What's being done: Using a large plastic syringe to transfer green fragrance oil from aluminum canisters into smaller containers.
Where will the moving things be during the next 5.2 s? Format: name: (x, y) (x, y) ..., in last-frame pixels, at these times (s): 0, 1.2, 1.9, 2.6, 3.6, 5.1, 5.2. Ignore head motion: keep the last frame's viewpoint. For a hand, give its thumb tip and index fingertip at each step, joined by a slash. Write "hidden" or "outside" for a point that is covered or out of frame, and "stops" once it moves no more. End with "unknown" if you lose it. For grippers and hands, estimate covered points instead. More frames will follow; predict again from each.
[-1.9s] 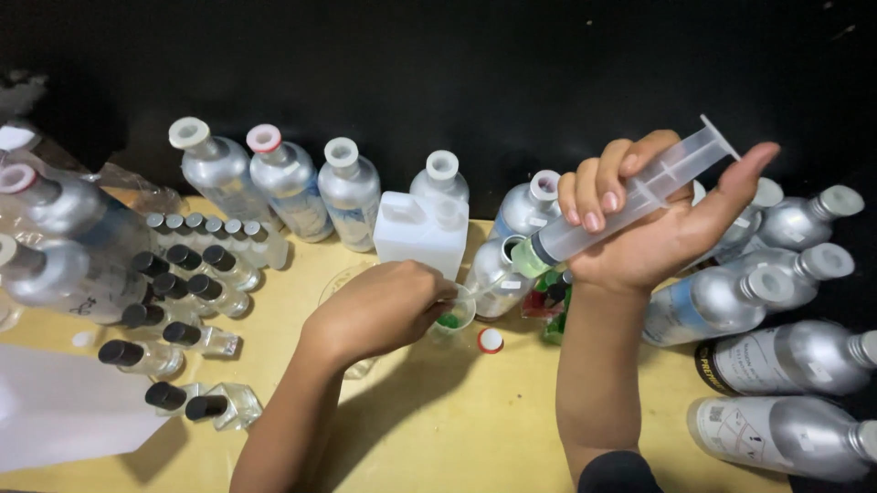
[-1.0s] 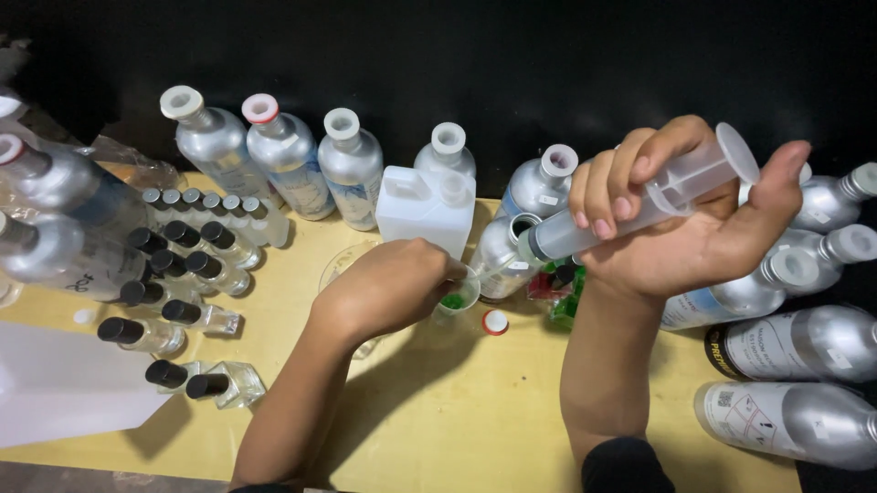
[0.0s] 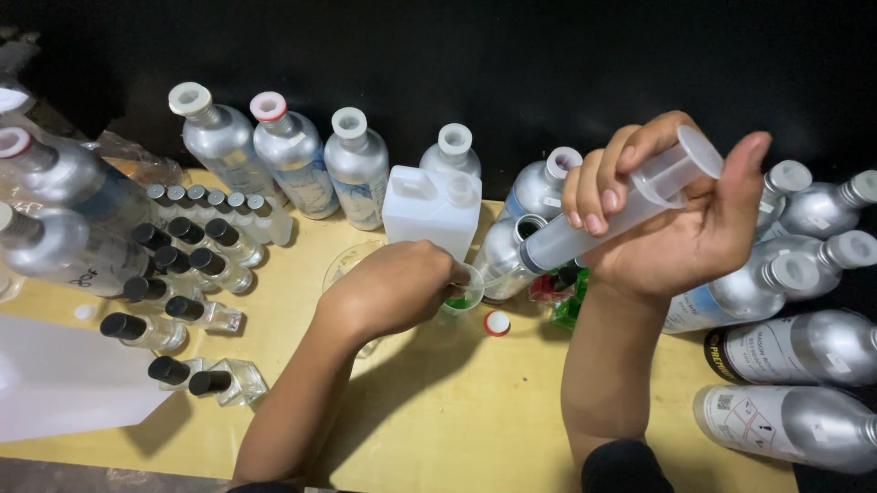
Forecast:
large clear plastic syringe with tube: (617, 208) (609, 201) (605, 211) (599, 216) (602, 231) stops
right hand: (759, 141)/(625, 172) (715, 154)/(608, 153) (715, 180)/(589, 142) (712, 173)/(586, 172) (732, 231)/(598, 153) (729, 233)/(588, 163) (728, 236)/(587, 166)

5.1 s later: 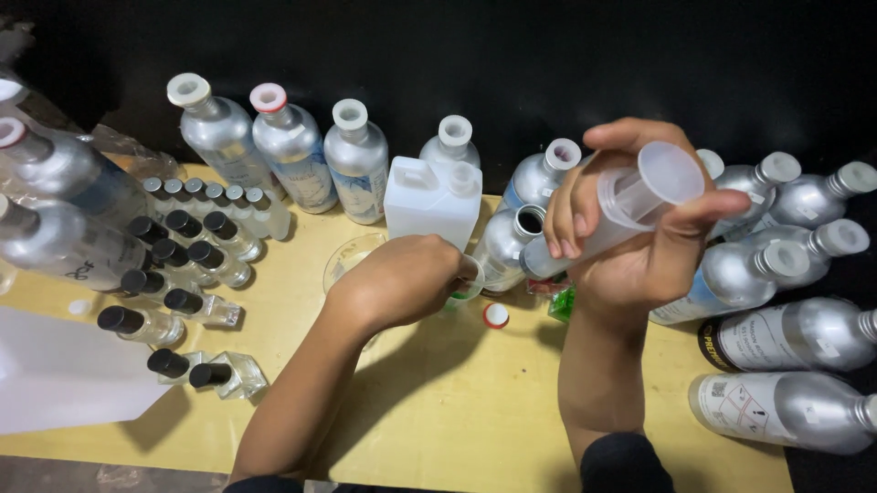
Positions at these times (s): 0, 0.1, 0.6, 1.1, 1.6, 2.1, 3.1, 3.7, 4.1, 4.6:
large clear plastic syringe with tube: (610, 214) (607, 217) (612, 211) (615, 209) (612, 222) (628, 211) (707, 235) (622, 196) (621, 189) (646, 196)
left hand: (429, 285)/(432, 296) (427, 284)/(431, 294) (426, 284)/(434, 296) (433, 283)/(430, 289) (429, 284)/(431, 291) (431, 282)/(434, 291) (435, 209)/(456, 197) (431, 201)/(465, 168) (428, 202)/(466, 170) (438, 205)/(466, 168)
right hand: (731, 208)/(592, 145) (730, 211)/(591, 148) (740, 211)/(584, 148) (744, 218)/(570, 164) (688, 194)/(596, 187) (765, 209)/(627, 159) (866, 308)/(783, 207) (755, 258)/(689, 155) (753, 243)/(679, 146) (804, 256)/(727, 145)

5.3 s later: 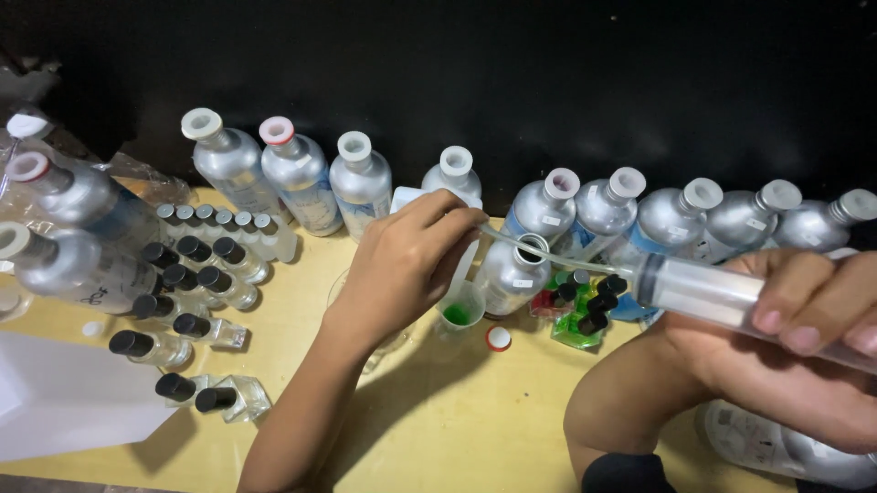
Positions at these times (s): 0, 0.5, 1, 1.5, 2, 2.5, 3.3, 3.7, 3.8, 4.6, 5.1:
large clear plastic syringe with tube: (761, 307) (711, 245) (615, 222) (613, 224) (621, 224) (627, 225) (597, 278) (594, 267) (597, 261) (630, 263) (649, 259)
left hand: (467, 230)/(478, 220) (453, 296)/(438, 307) (440, 300)/(426, 314) (438, 299)/(427, 312) (448, 300)/(433, 314) (455, 298)/(435, 311) (446, 306)/(440, 316) (449, 304)/(442, 316) (447, 303)/(440, 313) (432, 307)/(450, 304) (395, 286)/(440, 278)
right hand: outside/(853, 346) (859, 252)/(783, 188) (702, 178)/(634, 176) (693, 183)/(634, 181) (752, 222)/(637, 150) (763, 236)/(610, 168) (680, 307)/(549, 248) (640, 266)/(557, 246) (644, 253)/(576, 241) (753, 266)/(639, 218) (794, 266)/(675, 212)

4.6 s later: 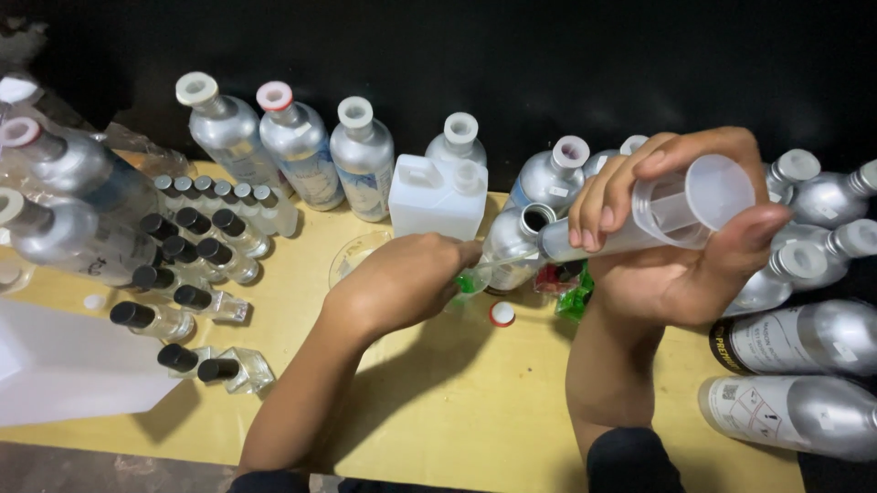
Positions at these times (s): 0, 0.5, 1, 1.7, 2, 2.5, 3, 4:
large clear plastic syringe with tube: (644, 219) (665, 215) (673, 205) (651, 214) (576, 199) (504, 212) (556, 202) (578, 208)
left hand: (434, 280)/(453, 277) (397, 257)/(443, 250) (404, 255)/(451, 249) (413, 264)/(400, 274) (427, 275)/(419, 263) (432, 279)/(429, 252) (429, 268)/(426, 258) (420, 253)/(425, 264)
right hand: (780, 215)/(655, 173) (825, 215)/(694, 165) (835, 191)/(723, 157) (797, 190)/(696, 169) (666, 155)/(579, 159) (561, 174)/(497, 179) (646, 176)/(546, 151) (688, 194)/(544, 201)

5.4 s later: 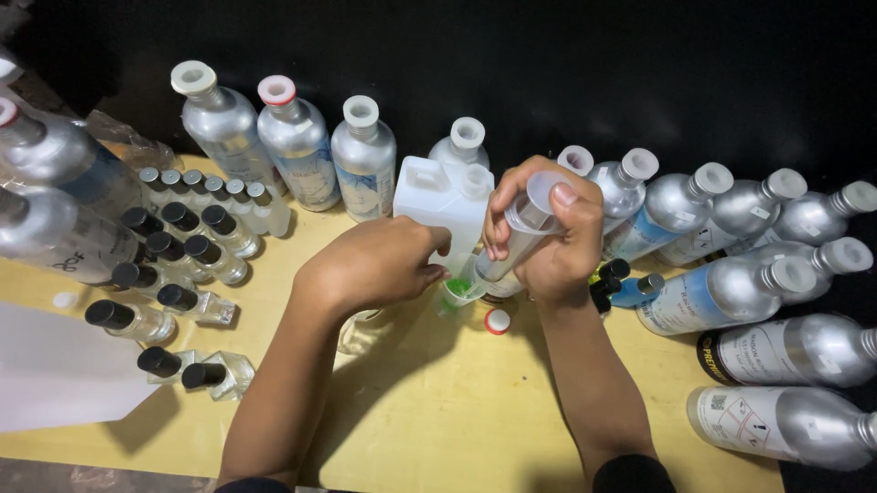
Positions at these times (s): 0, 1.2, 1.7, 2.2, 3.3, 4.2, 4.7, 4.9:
large clear plastic syringe with tube: (521, 230) (529, 222) (529, 225) (541, 217) (524, 216) (514, 218) stops
left hand: (437, 266)/(436, 261) (434, 267)/(434, 263) (440, 263)/(436, 260) (430, 261)/(429, 267) (447, 282)/(446, 272) (451, 287)/(450, 264) (454, 290)/(452, 275) (457, 290)/(455, 280)
right hand: (555, 193)/(494, 211) (593, 175)/(509, 198) (573, 180)/(509, 200) (620, 205)/(506, 180) (616, 194)/(501, 193) (569, 177)/(487, 193) (588, 228)/(480, 205) (593, 239)/(483, 220)

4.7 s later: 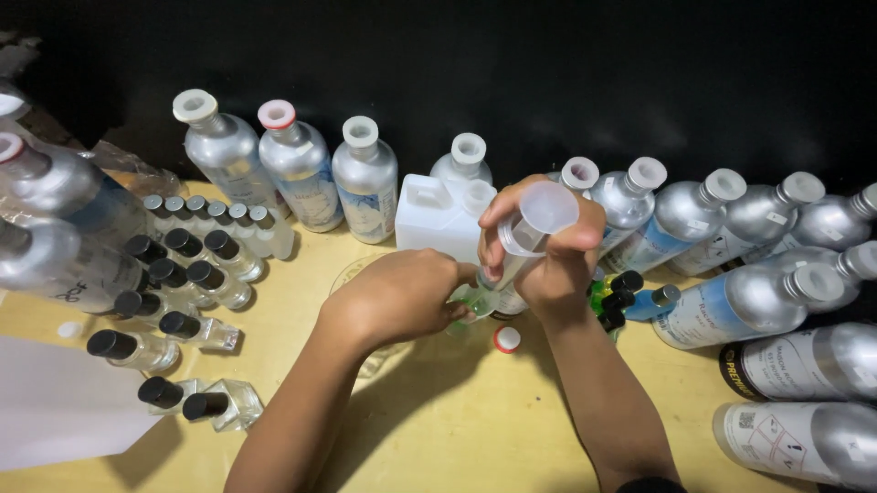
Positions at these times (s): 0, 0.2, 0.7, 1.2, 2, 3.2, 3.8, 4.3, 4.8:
large clear plastic syringe with tube: (518, 241) (522, 243) (520, 235) (519, 233) (520, 238) (522, 228) (520, 229) (515, 218) (502, 233)
right hand: (599, 244)/(485, 223) (605, 256)/(488, 239) (588, 217)/(487, 221) (535, 252)/(499, 225) (530, 241)/(503, 233) (535, 233)/(496, 198) (536, 229)/(506, 176) (528, 218)/(548, 168) (482, 246)/(538, 199)

